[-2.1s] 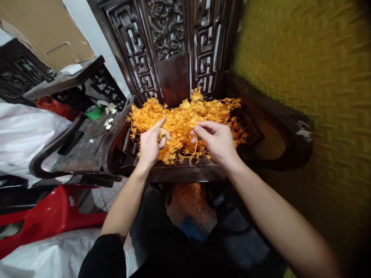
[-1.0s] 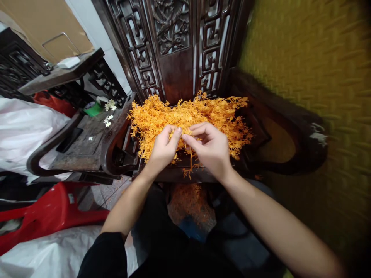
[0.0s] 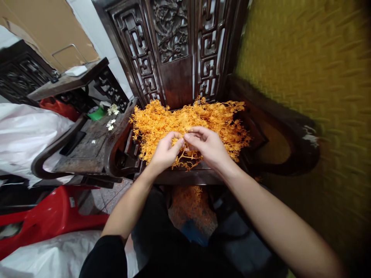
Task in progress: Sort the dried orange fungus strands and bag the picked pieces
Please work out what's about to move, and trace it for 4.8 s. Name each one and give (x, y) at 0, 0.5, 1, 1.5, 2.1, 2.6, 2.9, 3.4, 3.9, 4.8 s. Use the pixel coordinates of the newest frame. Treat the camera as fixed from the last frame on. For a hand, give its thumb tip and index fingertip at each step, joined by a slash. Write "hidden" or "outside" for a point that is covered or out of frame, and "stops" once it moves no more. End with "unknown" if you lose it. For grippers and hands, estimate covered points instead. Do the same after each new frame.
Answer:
orange branched strand: (185, 147) (190, 146) (193, 160) (204, 161) (209, 149) (200, 153) (195, 154) (193, 151) (190, 149) (186, 167)
left hand: (187, 138)/(183, 142) (189, 141)/(186, 140) (188, 140)/(183, 143) (180, 140)/(179, 143) (177, 130)/(178, 124) (181, 132)/(180, 141) (179, 134)/(174, 139) (180, 129)/(181, 139) (196, 142)/(190, 140) (180, 124)/(183, 138)
right hand: (184, 136)/(187, 134) (189, 131)/(193, 139) (190, 129)/(190, 139) (207, 127)/(211, 141) (205, 133)/(204, 147) (188, 138)/(188, 148) (182, 145)/(183, 154) (183, 143)/(190, 153) (190, 146)/(195, 153) (178, 147)/(186, 161)

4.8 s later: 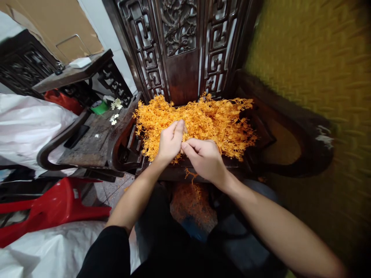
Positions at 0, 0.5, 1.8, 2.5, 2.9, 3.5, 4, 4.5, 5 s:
orange branched strand: (190, 164) (194, 174) (205, 182) hidden hidden hidden hidden hidden hidden
handful of small orange pieces: hidden (170, 136) (160, 153) (115, 205) (119, 221) hidden hidden hidden hidden
long orange branched strand: hidden hidden hidden hidden hidden hidden (193, 130) (207, 129) (187, 131)
left hand: (186, 119)/(187, 134) (175, 118)/(182, 122) (163, 131)/(160, 139) (122, 194)/(120, 200) (123, 190)/(121, 197) (184, 146)/(185, 143) (185, 130)/(188, 117) (198, 142)/(205, 139) (176, 128)/(171, 122)
right hand: (182, 143)/(190, 157) (186, 146)/(187, 160) (211, 169)/(207, 172) unknown

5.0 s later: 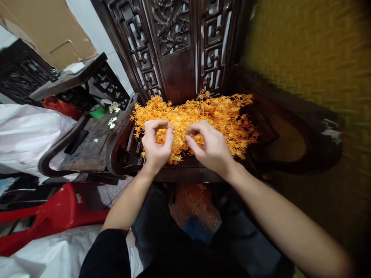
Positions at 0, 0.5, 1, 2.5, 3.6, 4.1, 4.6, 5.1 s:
long orange branched strand: (184, 133) (184, 133) (183, 135) (192, 132) (195, 136) (203, 136) (211, 133) (207, 130)
handful of small orange pieces: hidden hidden hidden hidden hidden (188, 146) (181, 138) (180, 138)
left hand: (172, 130)/(167, 124) (187, 143)/(181, 124) (174, 140)/(181, 135) (175, 129)/(176, 116) (199, 144)/(188, 145) (203, 149)/(188, 157) (185, 132)/(188, 128) (185, 135)/(184, 128)
right hand: (188, 138)/(185, 132) (190, 135)/(186, 136) (189, 137)/(186, 139) (200, 132)/(196, 136) (194, 138)/(194, 133) (208, 116)/(211, 118) (216, 115)/(220, 111) (216, 115)/(220, 114)

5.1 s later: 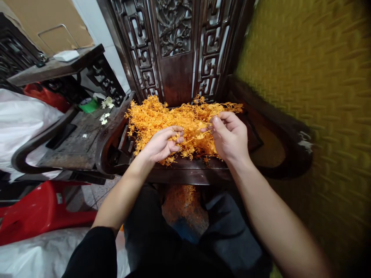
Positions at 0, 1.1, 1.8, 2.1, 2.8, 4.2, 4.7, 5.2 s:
long orange branched strand: (203, 133) (192, 141) (200, 142) (205, 131) (214, 133) (187, 149) stops
left hand: (181, 136)/(181, 130) (199, 151)/(192, 142) (204, 150)/(196, 154) (223, 176)/(206, 179) (190, 133)/(194, 132) (180, 138)/(183, 125) (181, 137)/(180, 131) (182, 141)/(186, 135)
right hand: (213, 120)/(216, 119) (191, 132)/(192, 133) (192, 128)/(195, 129) (214, 115)/(223, 118) (229, 116)/(228, 119) (188, 141)/(190, 142) (188, 147)/(190, 145) (183, 143)/(190, 139)

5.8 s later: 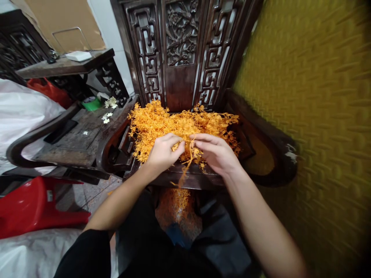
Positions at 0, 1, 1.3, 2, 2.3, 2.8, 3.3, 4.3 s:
long orange branched strand: (191, 151) (188, 149) (188, 150) (189, 146) (191, 142) (201, 139) (200, 140) (208, 154)
handful of small orange pieces: (176, 146) hidden hidden (164, 137) (168, 140) (184, 157) (175, 141) (173, 140)
left hand: (184, 142)/(186, 144) (190, 152)/(188, 148) (190, 150)/(182, 150) (173, 131)/(176, 133) (172, 124)/(172, 135) (201, 153)/(191, 162) (190, 135)/(191, 136) (190, 143)/(186, 129)
right hand: (194, 143)/(193, 137) (188, 148)/(188, 143) (188, 144)/(189, 144) (193, 140)/(192, 137) (195, 136)/(193, 136) (211, 124)/(213, 136) (205, 139)/(204, 135) (217, 132)/(215, 132)

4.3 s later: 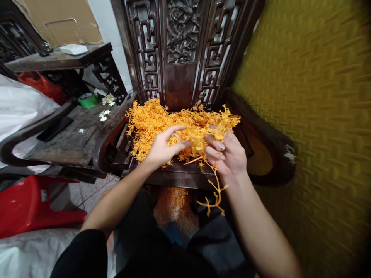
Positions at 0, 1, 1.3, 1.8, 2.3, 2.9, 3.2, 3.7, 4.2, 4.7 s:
long orange branched strand: (209, 154) (198, 163) (201, 164) (198, 158) (221, 151) (204, 163) (201, 156) (222, 157) (222, 159) (208, 175)
handful of small orange pieces: (173, 140) (177, 145) (178, 146) (174, 147) (168, 148) (180, 146) (173, 145) (160, 137) hidden hidden
left hand: (190, 143)/(186, 128) (194, 157)/(188, 136) (181, 146)/(184, 138) (188, 151)/(182, 154) (178, 150)/(169, 162) (186, 143)/(193, 137) (184, 135)/(184, 138) (167, 121)/(172, 122) (187, 137)/(185, 136) (189, 139)/(185, 140)
right hand: (220, 132)/(216, 132) (188, 149)/(185, 148) (189, 149)/(188, 145) (195, 147)/(192, 150) (218, 130)/(220, 137) (201, 137)/(197, 133) (210, 138)/(200, 128) (259, 125)/(225, 126) (263, 125)/(233, 141) (204, 146)/(211, 163)

